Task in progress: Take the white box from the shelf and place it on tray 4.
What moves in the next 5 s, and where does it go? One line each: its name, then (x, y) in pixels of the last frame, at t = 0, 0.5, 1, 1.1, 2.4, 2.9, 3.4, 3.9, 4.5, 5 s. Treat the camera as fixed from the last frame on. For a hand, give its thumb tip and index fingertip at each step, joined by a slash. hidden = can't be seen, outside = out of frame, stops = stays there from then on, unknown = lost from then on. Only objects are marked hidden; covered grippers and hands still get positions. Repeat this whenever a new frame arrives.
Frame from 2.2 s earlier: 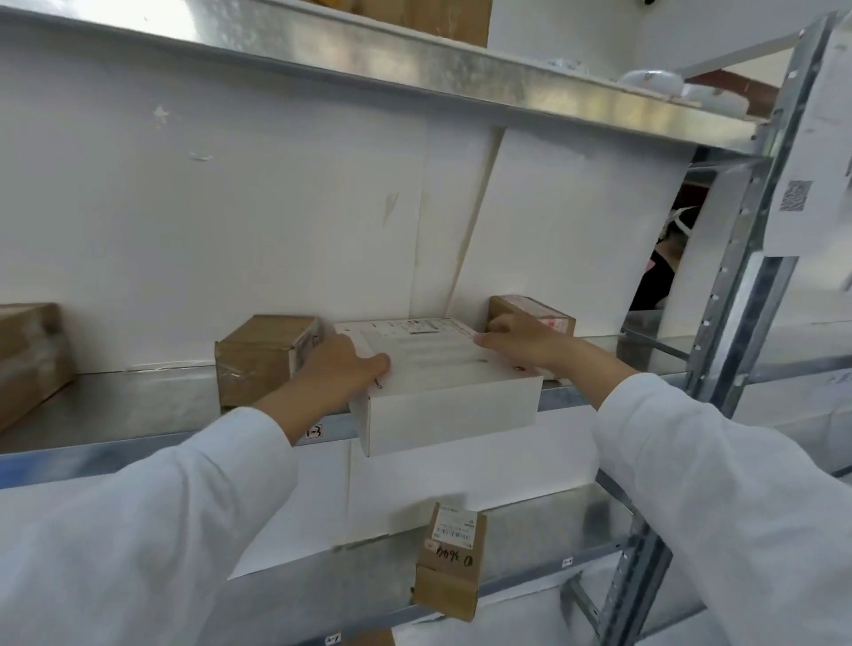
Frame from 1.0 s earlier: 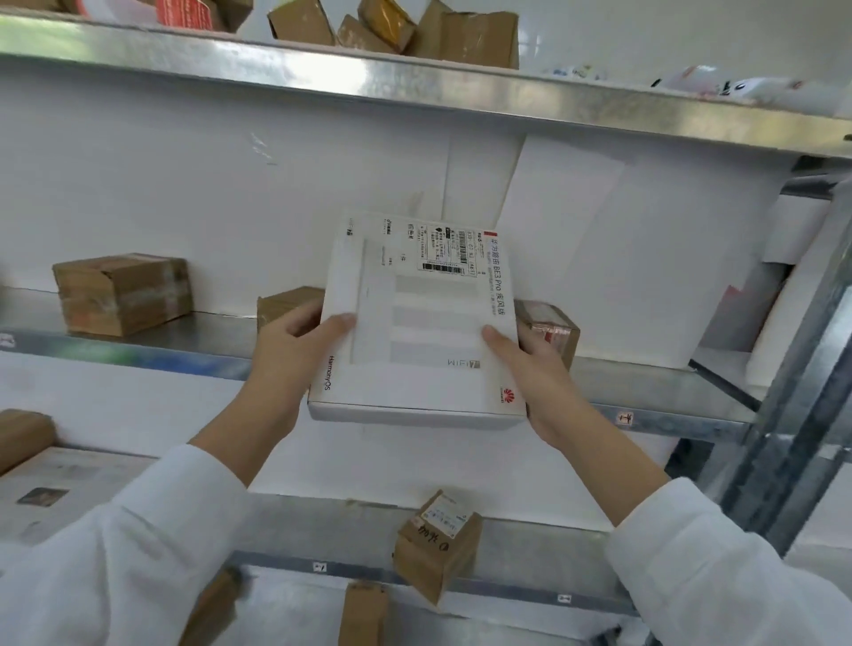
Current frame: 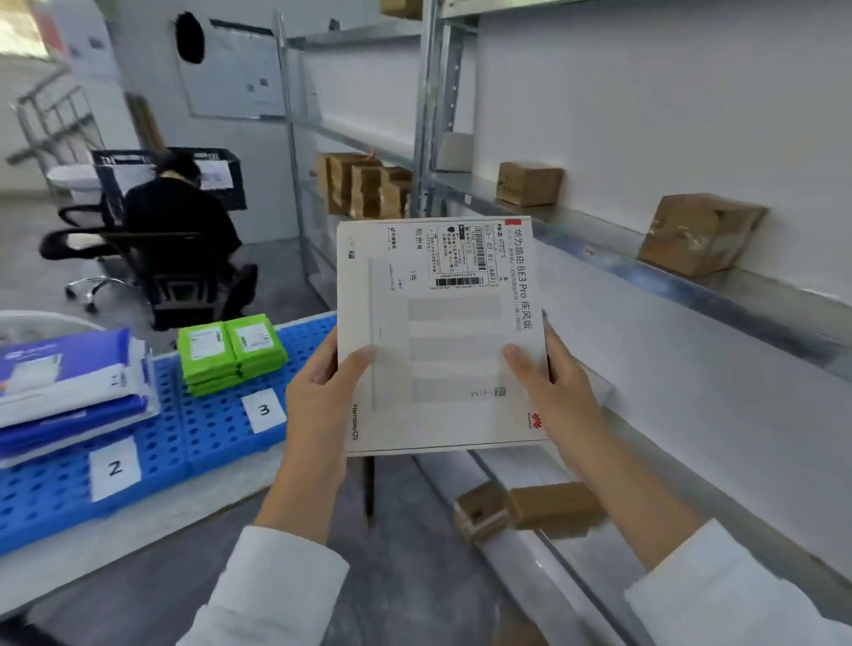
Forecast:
white Huawei router box with shipping label: (441, 334) (314, 350) (318, 322) (319, 310) (326, 308) (326, 327) (328, 337) stops
left hand: (374, 350)/(366, 321) (230, 355)/(216, 325) (264, 315)/(250, 298) (271, 301)/(258, 286) (294, 296)/(289, 291) (297, 313)/(295, 308) (301, 322)/(296, 318) (325, 292)/(323, 284) (436, 282)/(440, 270) (507, 339)/(515, 329)
right hand: (509, 341)/(520, 305) (353, 351)/(360, 326) (350, 303)/(358, 289) (354, 291)/(358, 278) (342, 285)/(343, 281) (339, 302)/(341, 301) (343, 313)/(346, 312) (343, 283)/(343, 275) (456, 282)/(462, 267) (560, 358)/(576, 347)

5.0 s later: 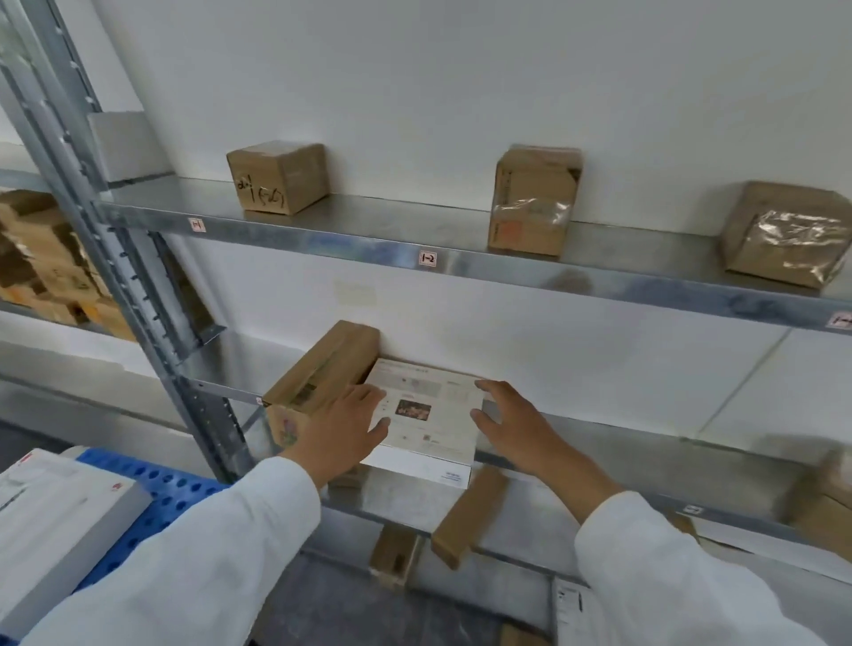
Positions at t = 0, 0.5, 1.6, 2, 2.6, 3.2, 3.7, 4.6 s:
white router box with printed photo: (421, 420) (421, 420) (473, 411) (443, 407) (212, 379) outside outside outside
left hand: (388, 414)/(385, 388) (382, 417)/(373, 396) (417, 415)/(413, 405) (375, 431)/(359, 401) (105, 436)/(80, 405) outside outside outside
right hand: (471, 408)/(474, 379) (459, 406)/(468, 390) (517, 419)/(525, 414) (503, 413)/(513, 395) (273, 366)/(290, 341) (5, 426)/(36, 408) (19, 423)/(39, 411) (14, 435)/(29, 410)

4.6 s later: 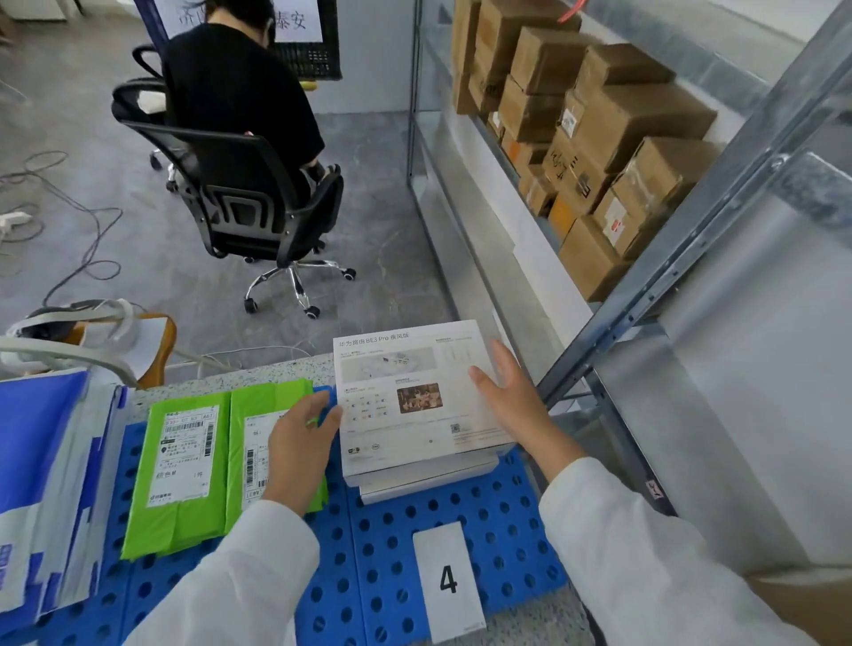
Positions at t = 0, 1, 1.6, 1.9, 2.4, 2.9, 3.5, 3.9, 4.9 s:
white router box with printed photo: (418, 397) (403, 456) stops
left hand: (341, 408)/(333, 394) outside/(664, 612) unknown
right hand: (470, 365)/(488, 336) outside unknown

